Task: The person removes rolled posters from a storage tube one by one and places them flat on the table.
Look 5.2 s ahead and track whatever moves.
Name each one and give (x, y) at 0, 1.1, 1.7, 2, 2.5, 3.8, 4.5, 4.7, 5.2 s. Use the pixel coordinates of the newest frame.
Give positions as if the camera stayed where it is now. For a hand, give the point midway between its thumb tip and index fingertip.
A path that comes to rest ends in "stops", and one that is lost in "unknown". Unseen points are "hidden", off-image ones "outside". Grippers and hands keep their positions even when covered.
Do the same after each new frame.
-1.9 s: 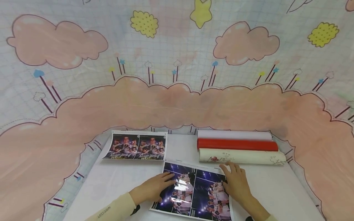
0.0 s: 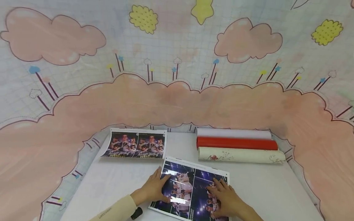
purple team photo poster: (192, 192) (198, 193) (197, 183) (195, 177) (196, 178) (195, 166) (195, 175) (196, 177) (193, 174)
left hand: (167, 187) (167, 180) (163, 173) (159, 169) (156, 168) (159, 169) (160, 173) (160, 173) (154, 166)
right hand: (205, 200) (218, 191) (221, 177) (223, 174) (226, 170) (225, 168) (227, 167) (231, 166) (229, 173)

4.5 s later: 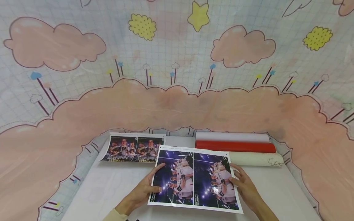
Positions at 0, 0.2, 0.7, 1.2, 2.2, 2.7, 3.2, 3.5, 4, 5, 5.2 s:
purple team photo poster: (194, 178) (194, 179) (192, 177) (189, 168) (183, 171) (189, 167) (188, 164) (183, 167) (190, 163) (192, 160) (190, 158)
left hand: (159, 176) (159, 176) (153, 168) (157, 169) (160, 170) (169, 179) (167, 177) (161, 179) (167, 174) (168, 169) (167, 171)
right hand: (226, 170) (229, 169) (227, 175) (221, 177) (216, 178) (221, 175) (218, 179) (212, 185) (218, 182) (216, 179) (213, 178)

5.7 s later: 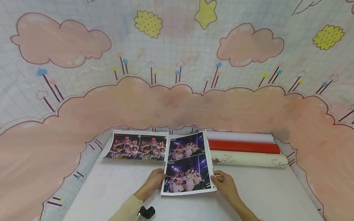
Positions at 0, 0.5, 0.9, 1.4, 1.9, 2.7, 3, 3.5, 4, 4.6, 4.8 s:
purple team photo poster: (186, 160) (184, 158) (181, 158) (180, 157) (178, 156) (179, 158) stops
World Champions poster: (139, 147) (139, 147) (139, 147) (139, 147) (139, 147) (139, 147) (139, 147) (132, 142) (135, 145) (142, 138) (143, 137)
left hand: (163, 173) (158, 175) (155, 175) (152, 174) (150, 174) (143, 162) (132, 152) (135, 152) (135, 151) (138, 151) (140, 153)
right hand: (207, 175) (203, 174) (200, 173) (196, 173) stops

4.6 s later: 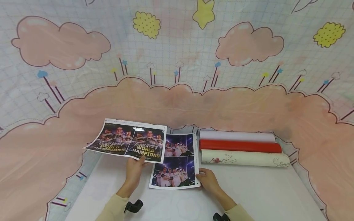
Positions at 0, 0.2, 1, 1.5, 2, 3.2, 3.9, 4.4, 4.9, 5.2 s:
World Champions poster: (131, 140) (133, 140) (155, 145) (165, 147) (176, 154) (222, 172) (245, 187) (250, 189) stops
left hand: (139, 152) (141, 153) (161, 161) (167, 164) (143, 154) (184, 173) (208, 190) (214, 196) (209, 198) (198, 186)
right hand: (193, 173) (195, 173) (189, 163) (191, 159) (203, 163) (253, 177) (273, 188) (281, 191) (288, 189) (289, 171)

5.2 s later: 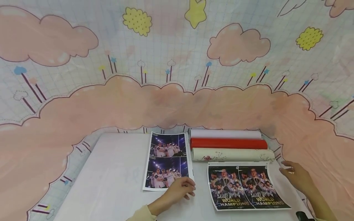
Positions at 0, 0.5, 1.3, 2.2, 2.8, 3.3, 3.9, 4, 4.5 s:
white rolled poster: (226, 134) (226, 134) (226, 134) (226, 134) (229, 132) (232, 132) (233, 132) (233, 132) (235, 130)
left hand: (191, 185) (180, 152) (180, 136) (191, 135) (194, 129) (198, 128) stops
right hand: (275, 165) (244, 146) (211, 141) (207, 141) (208, 139) (213, 133) (214, 132) stops

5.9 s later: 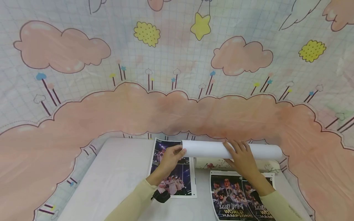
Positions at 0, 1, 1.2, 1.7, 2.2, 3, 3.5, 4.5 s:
white rolled poster: (231, 150) (224, 161) (222, 162) stops
left hand: (183, 149) (168, 160) (166, 160) (166, 161) (170, 165) (174, 168) (169, 170) (169, 167)
right hand: (221, 151) (213, 162) (212, 163) stops

